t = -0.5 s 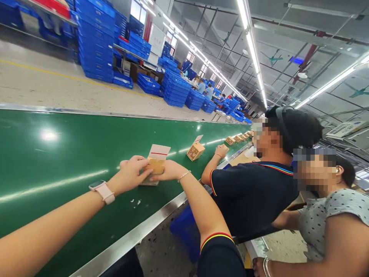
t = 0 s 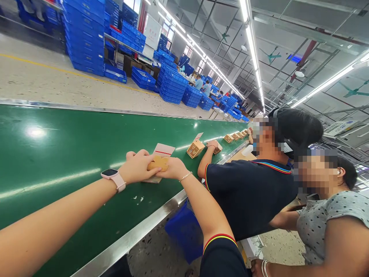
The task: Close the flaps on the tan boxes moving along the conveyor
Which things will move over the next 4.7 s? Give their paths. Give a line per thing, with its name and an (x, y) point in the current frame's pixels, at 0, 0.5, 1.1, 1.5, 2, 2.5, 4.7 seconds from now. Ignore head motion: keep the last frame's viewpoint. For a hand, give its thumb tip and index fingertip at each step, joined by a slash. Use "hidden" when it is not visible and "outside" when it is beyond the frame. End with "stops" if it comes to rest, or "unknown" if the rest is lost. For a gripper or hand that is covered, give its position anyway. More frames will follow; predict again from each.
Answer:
tan cardboard box: (158, 165) (169, 161) (179, 161) (183, 163) (192, 153) (192, 153) hidden
tan cardboard box: hidden hidden (90, 188) (90, 188) (90, 188) (117, 174) (207, 149)
tan cardboard box: hidden hidden hidden hidden outside outside (161, 158)
left hand: (159, 168)/(154, 165) (167, 157)/(165, 159) (179, 155)/(178, 155) (184, 155)/(182, 155) (134, 246)/(148, 249) (111, 180)/(119, 166) (159, 172)/(154, 167)
right hand: (153, 174)/(152, 165) (160, 167)/(166, 162) (182, 157)/(182, 159) (186, 158)/(186, 157) (155, 182)/(160, 168) (113, 186)/(117, 163) unknown

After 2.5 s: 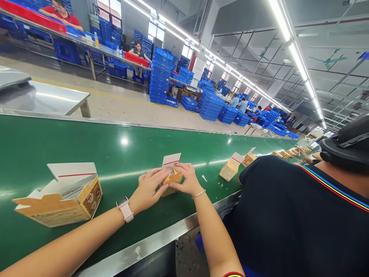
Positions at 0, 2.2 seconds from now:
tan cardboard box: (172, 178) (245, 168)
tan cardboard box: (65, 201) (204, 170)
left hand: (165, 183)/(170, 172) (200, 184)/(196, 178)

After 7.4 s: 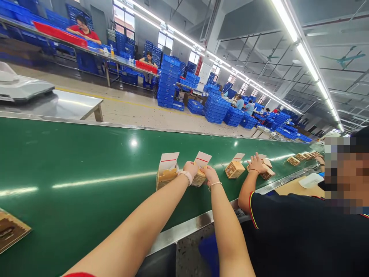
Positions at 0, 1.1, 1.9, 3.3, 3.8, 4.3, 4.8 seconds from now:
tan cardboard box: (199, 175) (219, 164) stops
tan cardboard box: (167, 175) (189, 173) (206, 156) stops
tan cardboard box: (12, 230) (12, 230) (12, 230) (138, 197) (145, 201) (169, 186) (169, 186)
tan cardboard box: hidden hidden (29, 206) (29, 206) (29, 206) (29, 206) (114, 190)
right hand: (200, 164)/(199, 167) (192, 164)/(195, 166) (130, 228)/(145, 199) (165, 191)/(172, 180) (164, 192)/(167, 186) (199, 180)/(200, 178) (119, 198)/(127, 174)

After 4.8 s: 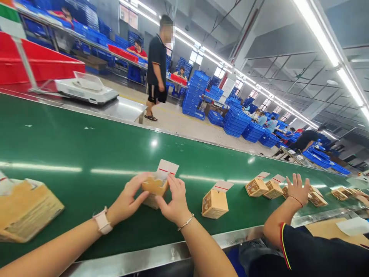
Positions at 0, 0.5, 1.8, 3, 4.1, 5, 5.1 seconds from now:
tan cardboard box: (155, 189) (171, 188) (240, 188) stops
tan cardboard box: (26, 210) (26, 210) (107, 198) (138, 209) (196, 207) stops
tan cardboard box: hidden hidden outside outside outside (133, 201) (138, 200)
left hand: (147, 188)/(151, 176) (170, 185)/(167, 190) unknown
right hand: (155, 197)/(163, 176) (175, 184)/(176, 189) (125, 205)/(126, 181) (143, 211)/(138, 220) (100, 263)/(130, 213) (131, 203)/(129, 200) (139, 202)/(133, 207)

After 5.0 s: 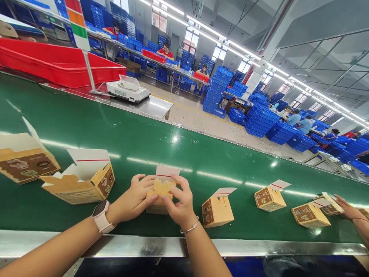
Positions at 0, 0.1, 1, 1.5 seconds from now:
tan cardboard box: (161, 194) (165, 194) (192, 201) (199, 200)
left hand: (157, 194)/(167, 191) (161, 194)/(172, 191) (191, 195)/(195, 189) (181, 216)/(185, 199)
right hand: (160, 196)/(158, 193) (166, 196)/(160, 200) (194, 198)/(198, 189) (200, 196)/(203, 190)

